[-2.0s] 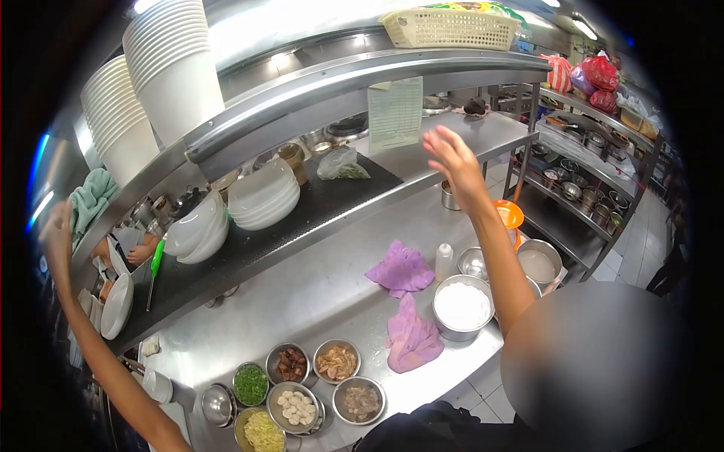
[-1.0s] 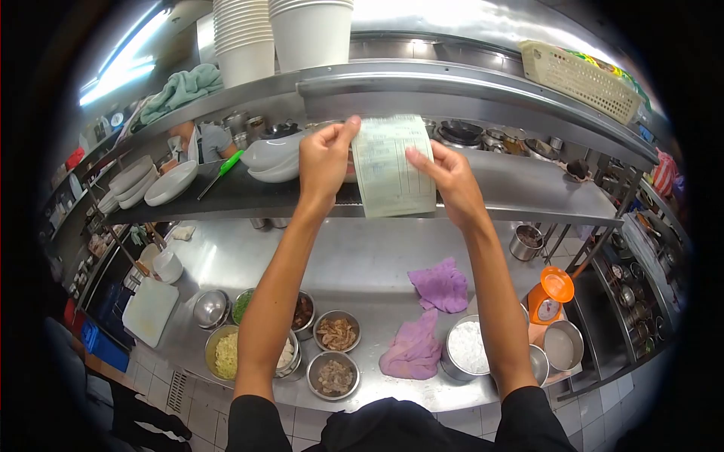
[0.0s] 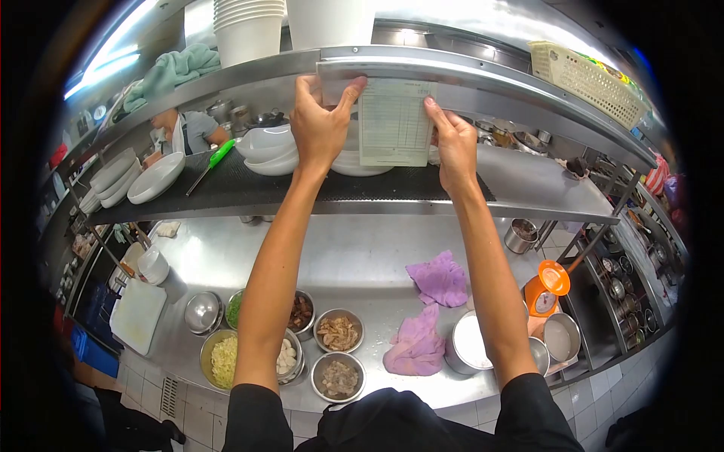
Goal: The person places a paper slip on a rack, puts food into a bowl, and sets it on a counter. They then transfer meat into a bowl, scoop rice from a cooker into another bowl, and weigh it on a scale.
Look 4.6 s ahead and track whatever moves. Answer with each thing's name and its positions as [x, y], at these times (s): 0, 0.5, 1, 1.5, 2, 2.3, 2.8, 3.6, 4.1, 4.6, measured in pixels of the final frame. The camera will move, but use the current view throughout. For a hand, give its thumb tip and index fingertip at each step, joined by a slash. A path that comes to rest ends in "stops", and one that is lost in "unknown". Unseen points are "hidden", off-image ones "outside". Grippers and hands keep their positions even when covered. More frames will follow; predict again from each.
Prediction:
pale green paper slip: [395, 122] [395, 122] [396, 122] [395, 123] [398, 125] [397, 125] [397, 125] [395, 126] [387, 100] hidden
left hand: [363, 82]/[327, 85] [352, 97]/[351, 103] [358, 114]/[361, 108] [364, 119]/[361, 108] [366, 118]/[360, 108] [370, 120]/[359, 108] [371, 119]/[359, 107] [367, 124]/[355, 107] [330, 187]/[319, 165] [327, 335]/[319, 326]
right hand: [430, 99]/[419, 116] [425, 97]/[412, 113] [412, 324]/[408, 317] [412, 401]/[420, 376] [408, 396]/[419, 378] [409, 397]/[420, 377] [406, 397]/[420, 377] [408, 397]/[421, 378] [504, 354]/[508, 355] [516, 372]/[521, 368]

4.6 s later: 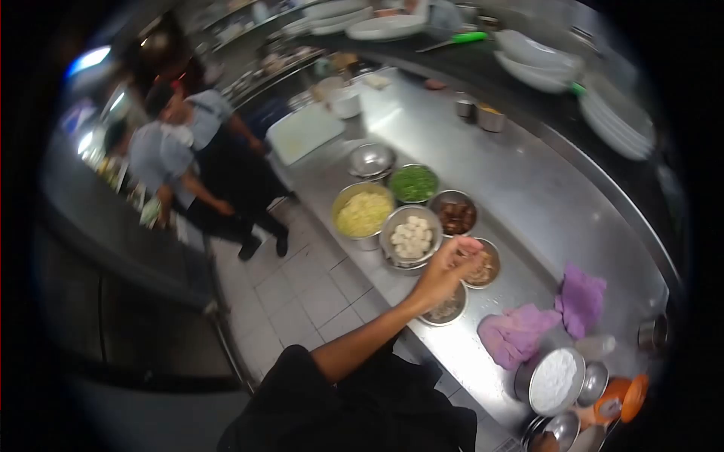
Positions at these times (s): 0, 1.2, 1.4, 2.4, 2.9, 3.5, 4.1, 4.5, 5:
small steel bowl: [560, 432] [337, 340] [348, 327] [360, 313] [355, 296] [356, 293] [359, 291] [360, 292] [363, 286]
pale yellow food pieces: hidden hidden hidden hidden [378, 263] [334, 273] stops
left hand: [478, 263]/[477, 249] [311, 327]/[311, 316] [323, 315]/[323, 301] [350, 282]/[359, 271] [329, 286]/[333, 269] [325, 281]/[331, 272] [329, 279]/[334, 269] stops
right hand: [537, 438]/[542, 440] [365, 275]/[377, 270] [361, 261]/[366, 258] [368, 266]/[373, 264] [376, 262]/[381, 259] [377, 260]/[387, 253] [365, 266]/[374, 258] [379, 261]/[391, 258] [357, 269]/[368, 266]

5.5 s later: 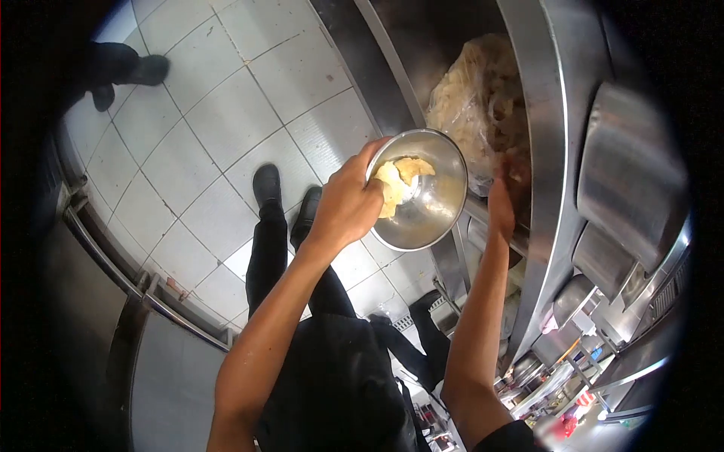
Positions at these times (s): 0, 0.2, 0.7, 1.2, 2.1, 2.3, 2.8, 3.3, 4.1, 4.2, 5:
small steel bowl: [416, 190] [413, 184] [414, 167] [372, 168] [353, 126] [351, 118] [370, 112] [366, 141] [342, 133] [340, 133] [583, 414]
pale yellow food pieces: [398, 181] [395, 176] [391, 153] [346, 156] [328, 115] [326, 107] [347, 103] [348, 135] [317, 118] [315, 117] [591, 426]
left hand: [375, 180]/[385, 146] [377, 178]/[385, 144] [370, 166]/[382, 126] [346, 173]/[356, 132] [333, 142]/[351, 101] [332, 135]/[347, 96] [345, 130]/[357, 97] [336, 158]/[350, 121] [321, 152]/[342, 110] [318, 153]/[338, 113] unknown
right hand: [514, 162]/[512, 156] [514, 180]/[522, 178] [483, 128]/[496, 119] [489, 83]/[508, 79] [483, 88]/[490, 81] [508, 104]/[514, 98] [445, 138]/[460, 120] [497, 158]/[516, 166] [505, 124]/[521, 132] [513, 145]/[523, 150] unknown

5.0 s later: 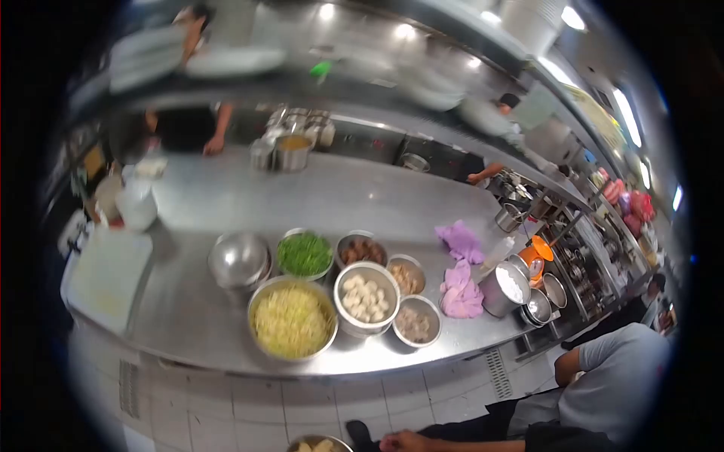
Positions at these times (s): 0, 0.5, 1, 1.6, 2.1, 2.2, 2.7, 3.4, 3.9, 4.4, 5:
small steel bowl: [377, 405] [495, 351] [490, 269] [496, 218] [508, 201] [508, 201] [508, 201] hidden hidden hidden hidden
pale yellow food pieces: [375, 408] [502, 348] [492, 267] [497, 216] [511, 198] [511, 198] [511, 198] hidden hidden hidden hidden

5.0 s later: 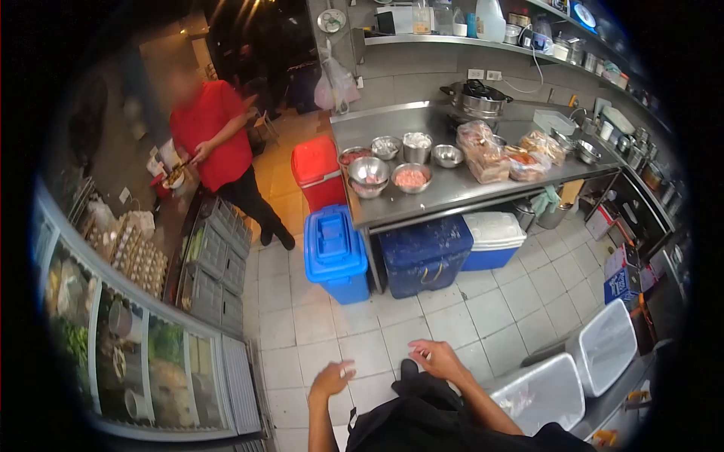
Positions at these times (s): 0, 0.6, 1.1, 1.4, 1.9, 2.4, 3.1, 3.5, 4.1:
left hand: [354, 374]/[351, 364] [337, 231]/[338, 229] [345, 158]/[341, 158] [374, 136]/[368, 136] [553, 143]/[555, 141] [571, 135]/[571, 134] [583, 123]/[582, 122] unknown
right hand: [412, 354]/[412, 344] [432, 169]/[435, 166] [430, 168]/[436, 170] [459, 156]/[461, 157] [584, 197]/[585, 199] [600, 152]/[600, 155] [621, 130]/[621, 130] unknown

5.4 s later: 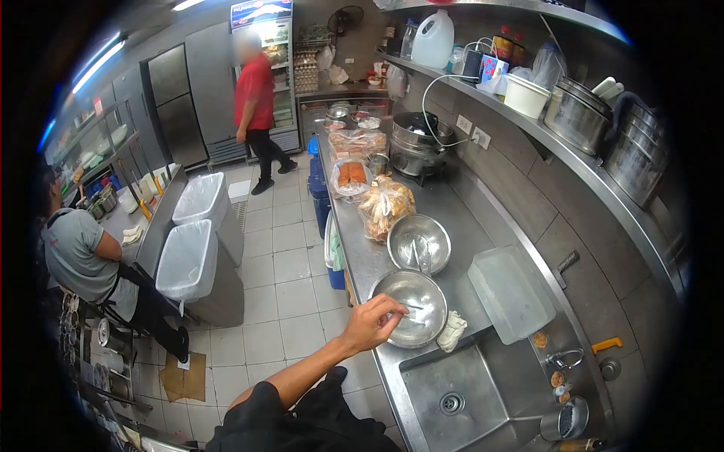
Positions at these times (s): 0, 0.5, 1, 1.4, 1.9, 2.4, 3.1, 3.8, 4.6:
steel mixing bowl: hidden hidden [493, 329] [282, 194] [249, 172] [269, 140] [303, 107] [331, 98] [357, 100]
handful of red raw meat: hidden hidden hidden hidden hidden hidden [360, 113] [363, 98] [356, 100]
left hand: [399, 315]/[404, 312] [383, 304]/[389, 301] [261, 225]/[263, 222] [257, 193]/[267, 201] [237, 173]/[242, 175] [261, 139]/[263, 142] [295, 106]/[297, 107] [324, 95]/[326, 97] [353, 94]/[356, 102]
right hand: [563, 430]/[561, 428] [559, 428]/[557, 427] [510, 349]/[507, 345] [291, 198]/[289, 193] [278, 143]/[277, 140] [352, 110]/[360, 108] [355, 116]/[363, 111] [361, 98]/[363, 98] [358, 81]/[360, 81]

